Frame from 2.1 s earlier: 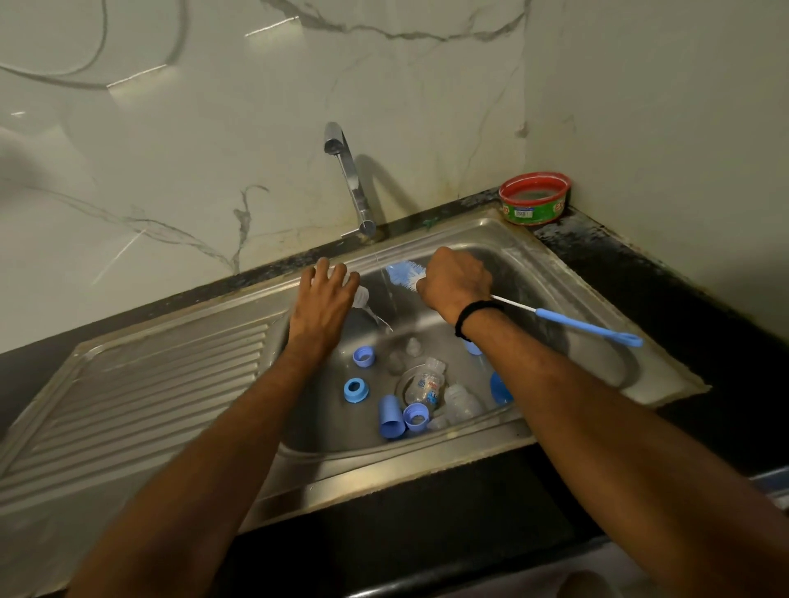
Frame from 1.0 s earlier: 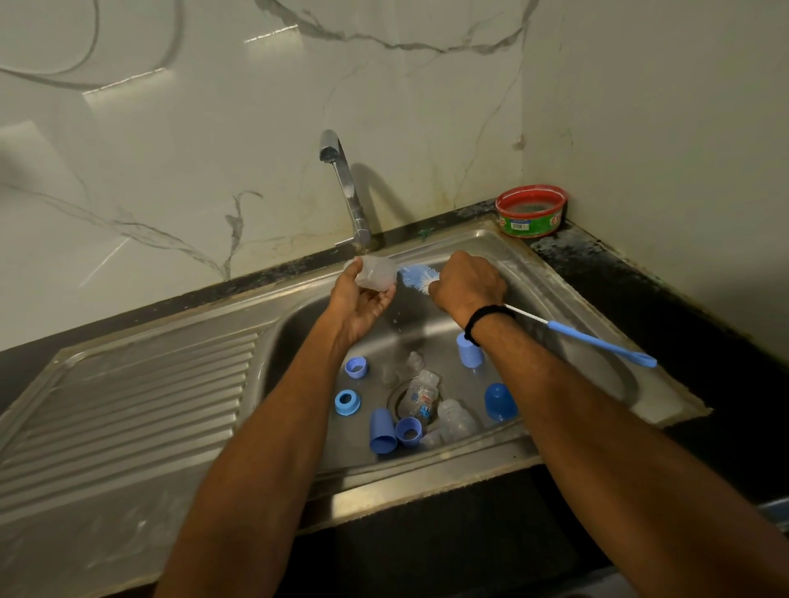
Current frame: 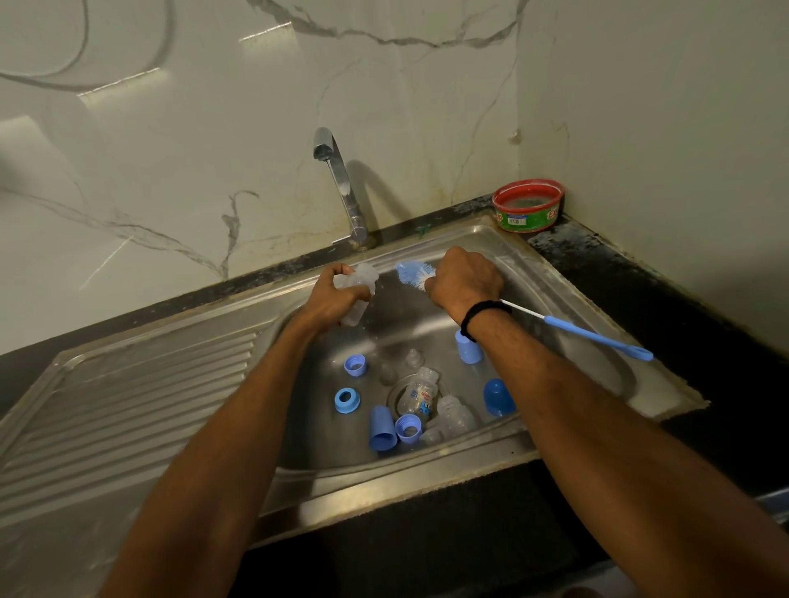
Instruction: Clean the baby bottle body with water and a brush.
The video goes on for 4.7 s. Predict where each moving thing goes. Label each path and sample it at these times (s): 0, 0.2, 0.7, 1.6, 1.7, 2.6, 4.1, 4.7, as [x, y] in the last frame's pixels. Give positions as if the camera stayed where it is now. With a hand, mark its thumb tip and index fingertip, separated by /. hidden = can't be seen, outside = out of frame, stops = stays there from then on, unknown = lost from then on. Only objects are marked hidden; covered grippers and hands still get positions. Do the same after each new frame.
plain clear baby bottle: [357, 291] [358, 288] [362, 279] [362, 272] [360, 271] [356, 239] [354, 301] [354, 307]
left hand: [368, 289]/[351, 273] [368, 271]/[351, 273] [382, 288]/[354, 266] [380, 277]/[355, 260] [379, 276]/[353, 259] [373, 244]/[347, 230] [376, 311]/[348, 292] [370, 316]/[344, 295]
right hand: [438, 273]/[449, 267] [439, 273]/[449, 268] [438, 273]/[449, 266] [436, 276]/[447, 271] [436, 274]/[447, 270] [436, 275]/[446, 273] [427, 290]/[439, 287] [426, 292]/[438, 288]

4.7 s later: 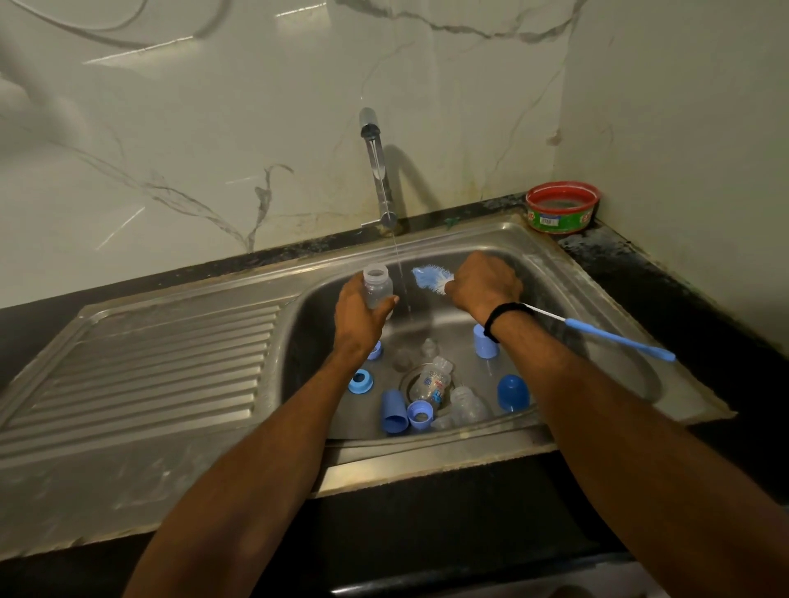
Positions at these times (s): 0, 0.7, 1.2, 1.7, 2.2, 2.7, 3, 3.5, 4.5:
plain clear baby bottle: [378, 290] [371, 286] [376, 294] [376, 302] [374, 299] [374, 305] [365, 300] [363, 264] [359, 269]
left hand: [394, 300]/[369, 277] [388, 299]/[363, 277] [392, 310]/[373, 290] [392, 316]/[372, 297] [392, 319]/[372, 300] [385, 319]/[353, 286] [378, 297]/[355, 283] [385, 251]/[350, 226] [373, 271]/[346, 255]

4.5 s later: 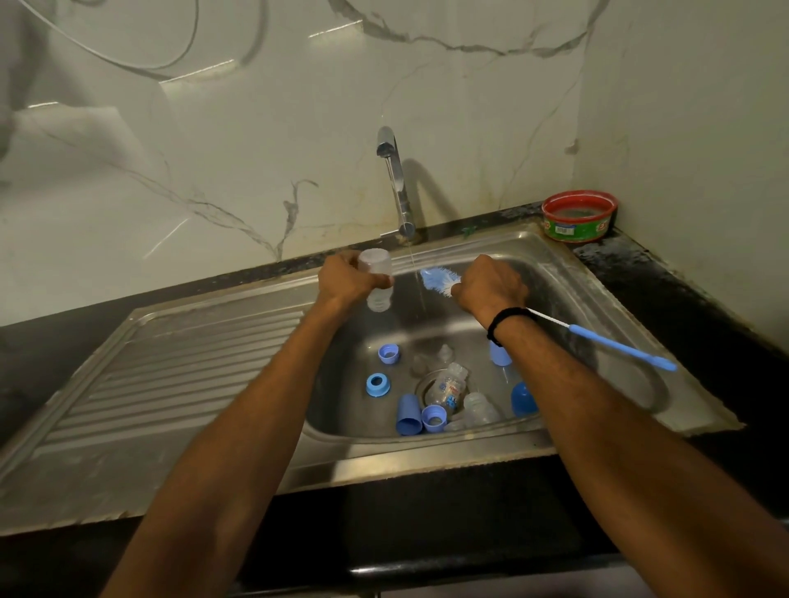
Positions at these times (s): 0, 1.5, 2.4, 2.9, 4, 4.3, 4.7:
plain clear baby bottle: [376, 277] [358, 287] [75, 381] [58, 388] [42, 406] stops
blue and white bottle brush: [540, 314] [532, 315] [443, 305] [405, 331] [156, 404] [144, 412] [142, 414]
left hand: [389, 279]/[364, 264] [362, 276]/[343, 275] [73, 375]/[40, 380] [56, 387]/[12, 389] [39, 407]/outside [44, 404]/outside [50, 409]/outside
right hand: [460, 283]/[472, 280] [446, 297]/[464, 294] [411, 309]/[429, 290] [345, 330]/[361, 322] [123, 391]/[128, 389] [106, 398]/[120, 391] [108, 406]/[121, 398]

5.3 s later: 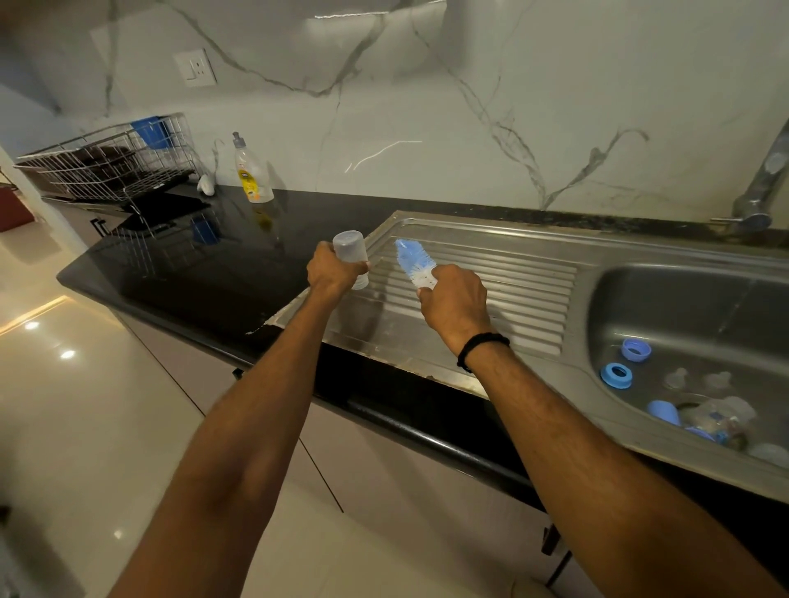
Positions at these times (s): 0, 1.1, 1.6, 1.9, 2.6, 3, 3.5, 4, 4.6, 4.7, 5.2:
printed clear baby bottle: [720, 419] [720, 419] [720, 419] [736, 424] [734, 368] [719, 290] [717, 301] [740, 296] [701, 280] stops
blue and white bottle brush: [448, 302] [639, 330] outside outside outside outside outside outside outside outside outside
left hand: [368, 264]/[334, 251] [496, 238]/[472, 217] [718, 332]/[702, 325] [757, 418]/[723, 396] [766, 370]/[726, 360] [741, 277]/[720, 286] [739, 286]/[715, 295] [741, 274]/[728, 292] [699, 261]/[695, 280] [700, 259]/[692, 278] [699, 257]/[688, 275]
right hand: [429, 285]/[434, 281] [569, 274]/[562, 263] outside outside outside outside outside outside outside outside outside

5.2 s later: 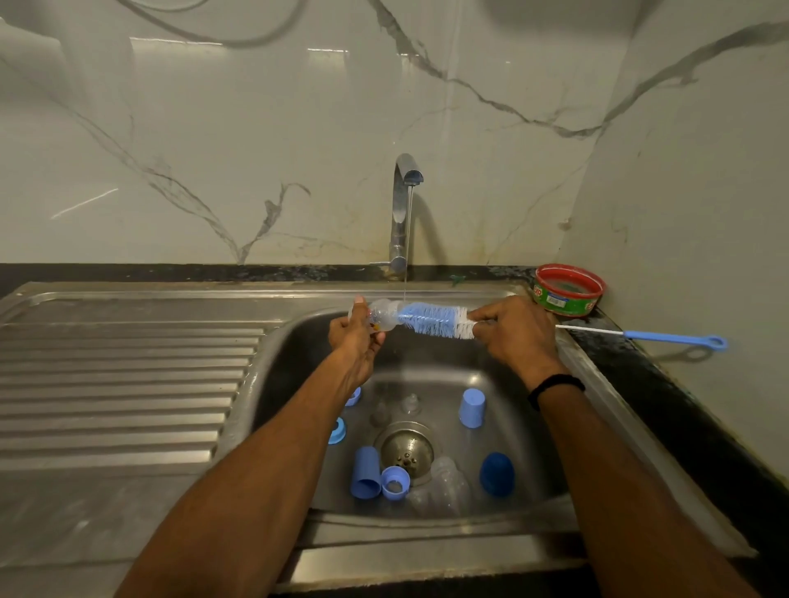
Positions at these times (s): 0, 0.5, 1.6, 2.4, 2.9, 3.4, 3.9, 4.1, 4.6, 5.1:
printed clear baby bottle: [376, 316] [400, 317] [383, 308] [387, 304] [375, 300] [380, 303] [374, 296] [378, 299] stops
blue and white bottle brush: [560, 327] [527, 329] [506, 312] [513, 304] [513, 303] [512, 309] [516, 304] [511, 303] [506, 314] [501, 327]
left hand: [362, 300]/[363, 316] [391, 303]/[383, 313] [374, 304]/[375, 299] [371, 284]/[375, 300] [367, 287]/[367, 295] [373, 299]/[368, 286] [382, 283]/[376, 288] [382, 285]/[379, 290] [378, 301]/[369, 277] [375, 292]/[368, 279]
right hand: [476, 323]/[472, 311] [454, 330]/[445, 312] [440, 316]/[434, 302] [446, 310]/[439, 295] [449, 311]/[439, 296] [446, 313]/[438, 298] [448, 310]/[438, 296] [447, 312]/[436, 297] [442, 313]/[432, 298] [438, 309]/[425, 299]

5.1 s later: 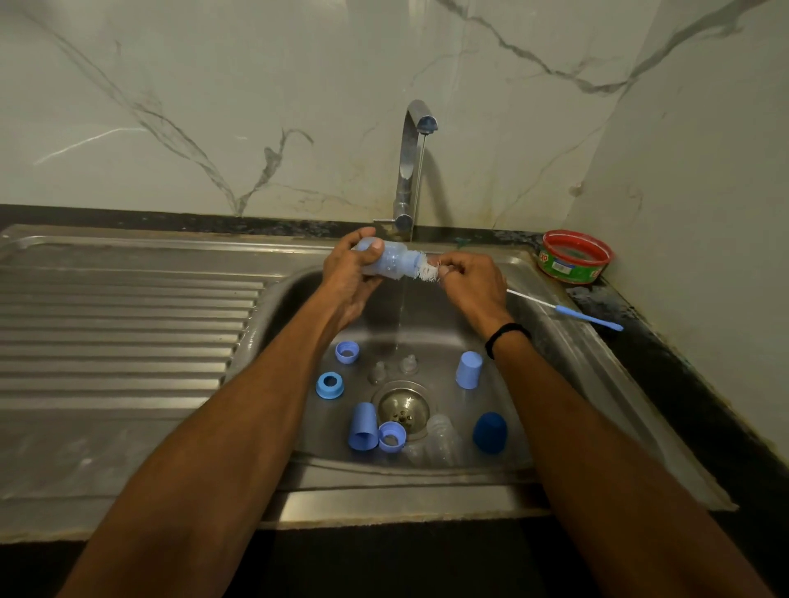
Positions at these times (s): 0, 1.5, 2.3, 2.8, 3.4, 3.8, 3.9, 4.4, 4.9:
printed clear baby bottle: [386, 259] [382, 279] [376, 277] [371, 279] [367, 283] [367, 280] [367, 280] [368, 275] [382, 276]
blue and white bottle brush: [507, 290] [513, 267] [493, 272] [447, 281] [441, 295] [477, 286] [442, 292] [481, 288] [512, 268]
left hand: [380, 249]/[372, 235] [381, 251]/[381, 277] [362, 255]/[362, 263] [352, 258]/[355, 267] [350, 261]/[353, 271] [349, 258]/[352, 265] [349, 258]/[353, 267] [348, 257]/[350, 264] [371, 258]/[369, 267]
right hand: [444, 268]/[431, 258] [438, 281]/[426, 274] [422, 290]/[411, 287] [405, 279]/[410, 287] [399, 293]/[404, 307] [401, 284]/[403, 290] [398, 289]/[402, 301] [393, 284]/[400, 281] [445, 284]/[436, 264]

